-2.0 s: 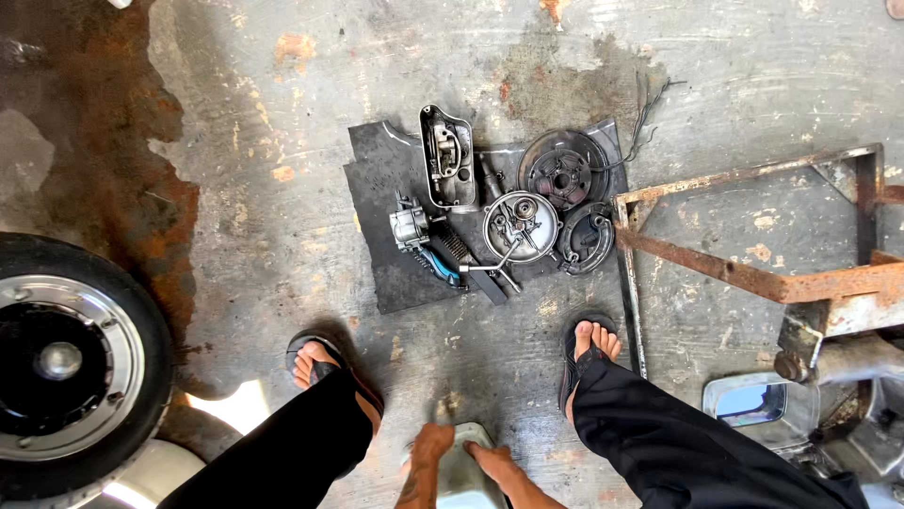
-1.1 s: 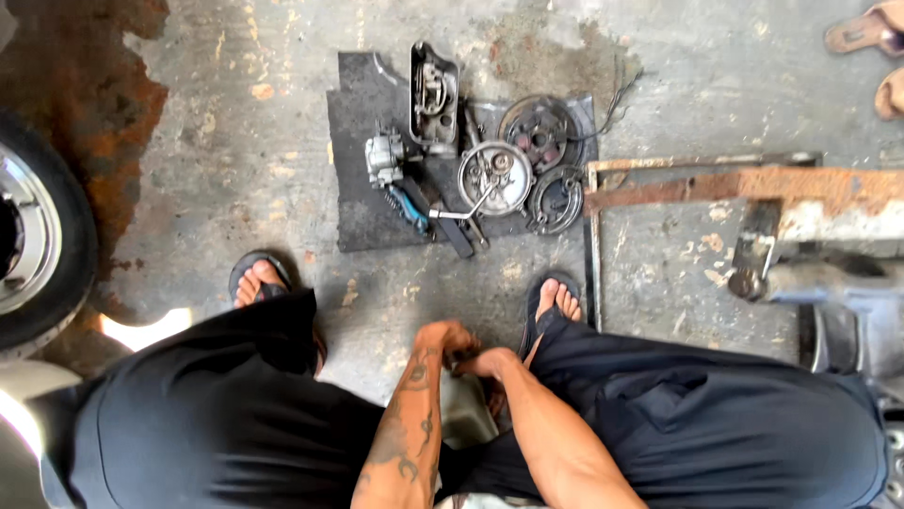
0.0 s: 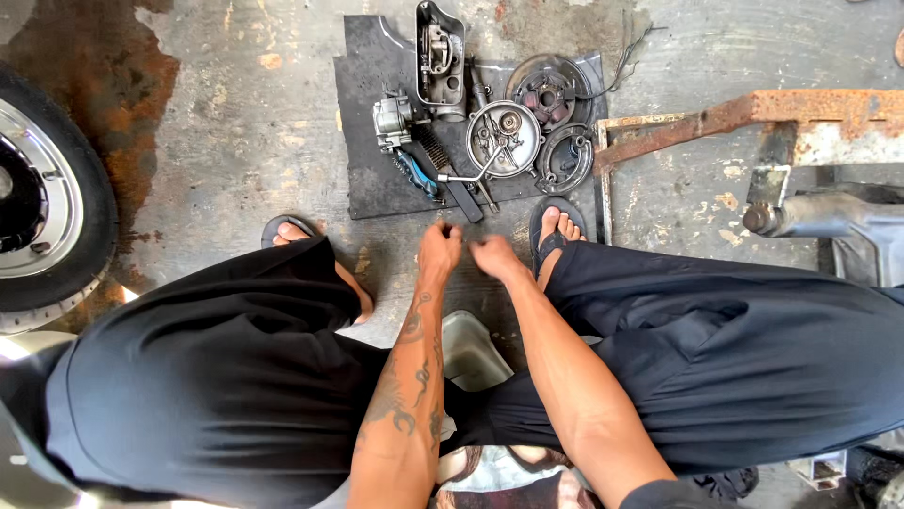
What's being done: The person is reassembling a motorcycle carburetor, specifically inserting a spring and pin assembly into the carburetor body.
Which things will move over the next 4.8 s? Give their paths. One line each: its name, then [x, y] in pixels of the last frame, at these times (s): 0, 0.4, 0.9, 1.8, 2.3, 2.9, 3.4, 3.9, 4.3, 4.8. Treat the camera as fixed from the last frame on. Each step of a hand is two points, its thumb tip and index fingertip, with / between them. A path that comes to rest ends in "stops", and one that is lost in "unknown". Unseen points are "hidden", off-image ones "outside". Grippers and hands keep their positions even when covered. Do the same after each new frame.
gray metal carburetor body: [393, 120] [393, 120] [393, 120] [393, 120] [393, 120] [404, 94] [406, 92] [370, 95] [335, 4] [379, 93]
Y-shaped socket wrench: [476, 180] [476, 180] [494, 163] [506, 191] [480, 209] [487, 186] [483, 191] [476, 202] stops
dark gray work mat: [455, 136] [472, 128] [470, 120] [472, 130] stops
left hand: [457, 227]/[458, 232] [462, 209]/[466, 213] [454, 194]/[461, 194] [438, 195]/[442, 195] [412, 178]/[416, 177] [426, 115]/[375, 103] [428, 110]/[381, 102] [384, 106]/[364, 114] [338, 42]/[352, 36] [407, 123]/[388, 101]
right hand: [464, 263]/[479, 262] [497, 197]/[500, 199] [490, 181]/[498, 178] [512, 203]/[510, 198] [483, 222]/[481, 218] [497, 201]/[498, 198] [489, 208]/[495, 198] [491, 207]/[502, 186] [482, 163]/[480, 143] [494, 133]/[484, 137]

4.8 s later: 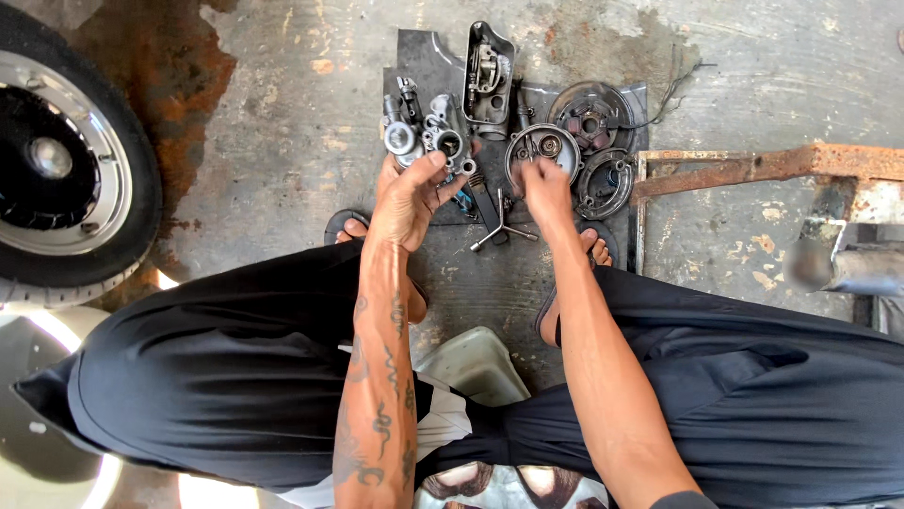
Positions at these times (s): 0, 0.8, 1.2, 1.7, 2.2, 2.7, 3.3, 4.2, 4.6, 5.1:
gray metal carburetor body: [427, 133] [384, 154] [408, 156] [450, 157] [438, 157] [424, 159] [424, 164] [409, 169] [367, 165] [374, 177]
Y-shaped socket wrench: [501, 226] [501, 240] [499, 264] [447, 274] stops
black wire brush: [486, 206] [486, 206] [486, 206] [486, 206] [486, 206] [486, 206] [486, 206] [486, 206] [486, 206] [445, 230]
dark gray work mat: [494, 153] [494, 153] [494, 153] [496, 152] [488, 173] [488, 174] [459, 162] [473, 188] stops
left hand: [447, 157]/[429, 133] [396, 149]/[396, 151] [422, 156]/[420, 158] [465, 160]/[452, 158] [460, 164]/[447, 157] [443, 164]/[429, 157] [445, 176]/[421, 167] [432, 176]/[405, 171] [392, 166]/[367, 167] [389, 171]/[370, 176]
right hand: [526, 165]/[516, 168] [499, 232]/[509, 230] [498, 256]/[501, 257] [537, 211]/[531, 222] [529, 231]/[527, 237] [526, 231]/[524, 236] [467, 235]/[462, 238] [498, 255]/[496, 259] [498, 257]/[488, 273] [454, 278]/[466, 280]

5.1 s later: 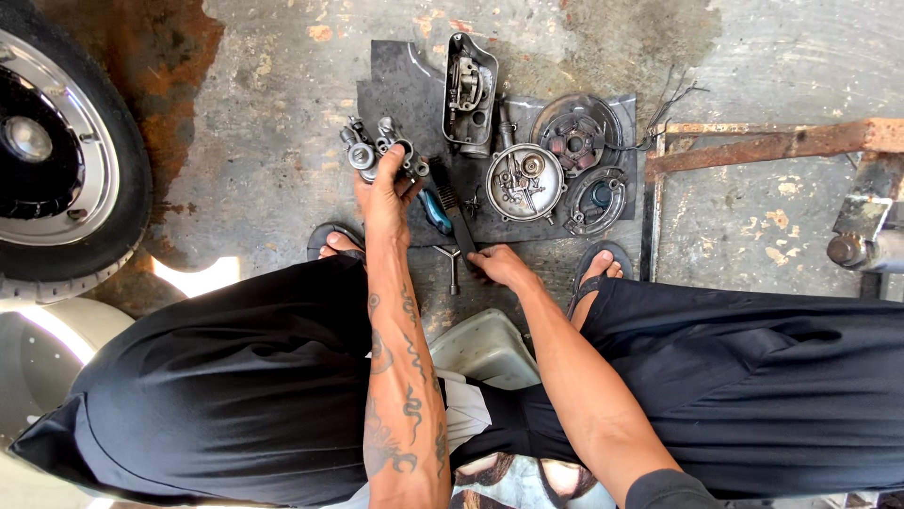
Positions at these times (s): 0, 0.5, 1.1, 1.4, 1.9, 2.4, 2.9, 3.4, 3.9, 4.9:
gray metal carburetor body: [381, 151] [385, 147] [385, 140] [382, 139] [358, 147] [349, 156] [366, 153] [357, 153] [366, 149] [379, 146]
Y-shaped socket wrench: [453, 256] [453, 256] [453, 256] [453, 256] [453, 256] [453, 256] [448, 255] [451, 254] [451, 252] [460, 279]
blue-handled screwdriver: [434, 211] [434, 211] [434, 211] [434, 211] [434, 211] [413, 179] [424, 184] stops
black wire brush: [452, 208] [450, 207] [454, 193] [457, 194] [442, 176] [435, 170] [448, 184] stops
left hand: [398, 145]/[376, 150] [410, 147]/[381, 152] [410, 139]/[387, 145] [404, 138]/[387, 138] [351, 142]/[359, 145] [308, 159]/[341, 150] [337, 143]/[362, 148] [325, 141]/[353, 150] [337, 143]/[360, 137] [351, 138]/[372, 137]
right hand: [461, 257]/[472, 260] [459, 251]/[487, 246] [477, 230]/[488, 233] [482, 230]/[496, 237] [442, 228]/[453, 217] [440, 213]/[449, 205] [445, 251]/[445, 235] [468, 234]/[486, 218] [450, 252]/[457, 252] [465, 238]/[482, 232]

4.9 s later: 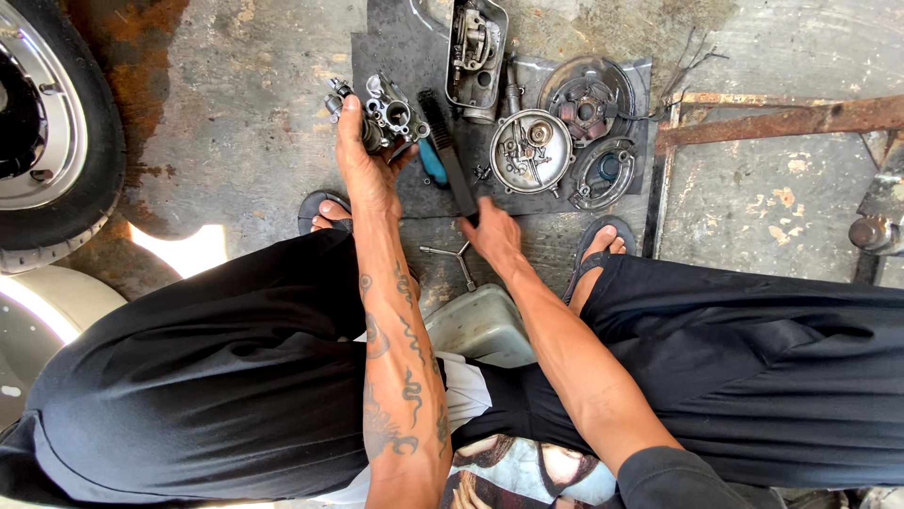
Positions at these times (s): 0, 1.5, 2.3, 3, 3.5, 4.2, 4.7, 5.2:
gray metal carburetor body: [381, 116] [405, 110] [482, 120] [415, 140] [412, 147] [376, 144] [372, 128] [372, 120]
Y-shaped socket wrench: [459, 254] [459, 254] [459, 254] [459, 254] [459, 254] [460, 256] [462, 248] [489, 188]
blue-handled screwdriver: [431, 161] [505, 155] [643, 204] stops
black wire brush: [449, 157] [448, 177] stops
left hand: [351, 106]/[373, 105] [366, 92]/[400, 104] [467, 92]/[476, 115] [401, 120]/[395, 140] [401, 124]/[397, 142] [351, 127]/[369, 145] [341, 122]/[366, 136] [350, 119]/[363, 117]
right hand: [467, 216]/[485, 210] [494, 195]/[496, 184] [633, 231]/[644, 234] [538, 201]/[547, 190] [524, 186]/[522, 195] [468, 241]/[483, 251] [461, 242]/[473, 248] [477, 171]/[474, 187]

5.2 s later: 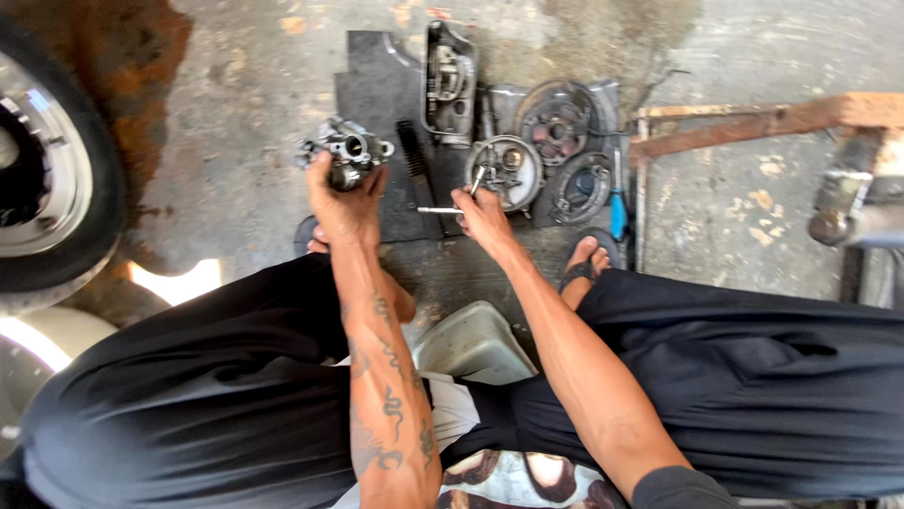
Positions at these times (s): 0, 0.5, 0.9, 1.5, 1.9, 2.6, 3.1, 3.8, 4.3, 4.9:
gray metal carburetor body: [347, 151] [395, 138] [372, 155] [406, 139] [406, 143] [454, 134] [354, 142] [340, 146] [343, 144] [396, 145]
Y-shaped socket wrench: [466, 208] [513, 97] [514, 176] [538, 176] [526, 144] [508, 161] [455, 227] [467, 274] stops
small spring and pin assembly: hidden hidden hidden hidden hidden hidden hidden hidden [438, 188] [496, 145]
left hand: [324, 151]/[340, 150] [359, 120]/[379, 124] [338, 146]/[344, 140] [337, 114]/[393, 113] [380, 143]/[366, 120] [355, 121]/[436, 116] [323, 122]/[354, 136] [316, 137]/[336, 142] [316, 135]/[336, 140] [379, 136]/[385, 136]
right hand: [453, 193]/[452, 208] [498, 88]/[483, 86] [506, 181]/[486, 160] [528, 175]/[503, 168] [510, 163]/[496, 162] [487, 140]/[477, 137] [455, 232]/[453, 218] [460, 211]/[457, 190] [438, 194]/[444, 184] [506, 140]/[497, 139]

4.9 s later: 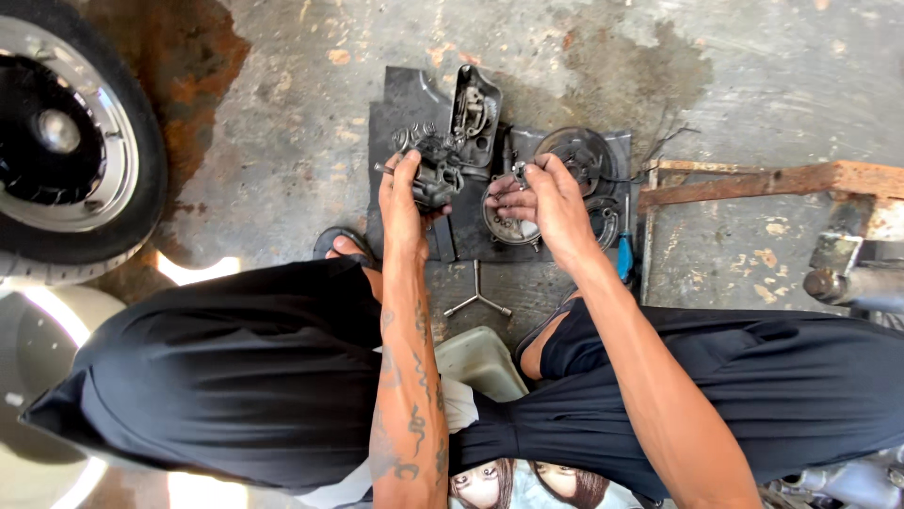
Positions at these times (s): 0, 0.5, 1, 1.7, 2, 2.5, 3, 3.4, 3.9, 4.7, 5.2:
gray metal carburetor body: [428, 165] [363, 208] [347, 214] [383, 207] [392, 205] [410, 211] stops
small spring and pin assembly: [518, 174] [467, 224] [408, 211] [450, 204] [480, 182] [553, 156] [571, 135] [552, 145] [527, 132] [542, 140] [529, 135]
left hand: [413, 156]/[417, 158] [359, 197]/[338, 217] [340, 206]/[332, 227] [392, 205]/[368, 212] [405, 205]/[368, 204] [516, 138]/[518, 108] [525, 127]/[550, 125] [541, 134]/[551, 125] [504, 119]/[521, 116] [533, 133]/[536, 115] [504, 119]/[528, 114]
right hand: [528, 171]/[520, 170] [473, 221]/[468, 224] [395, 201]/[406, 212] [438, 207]/[449, 203] [472, 193]/[479, 182] [540, 166]/[546, 147] [568, 161]/[562, 101] [558, 169]/[559, 98] [556, 154]/[552, 119] [564, 144]/[545, 123] [563, 136]/[555, 123]

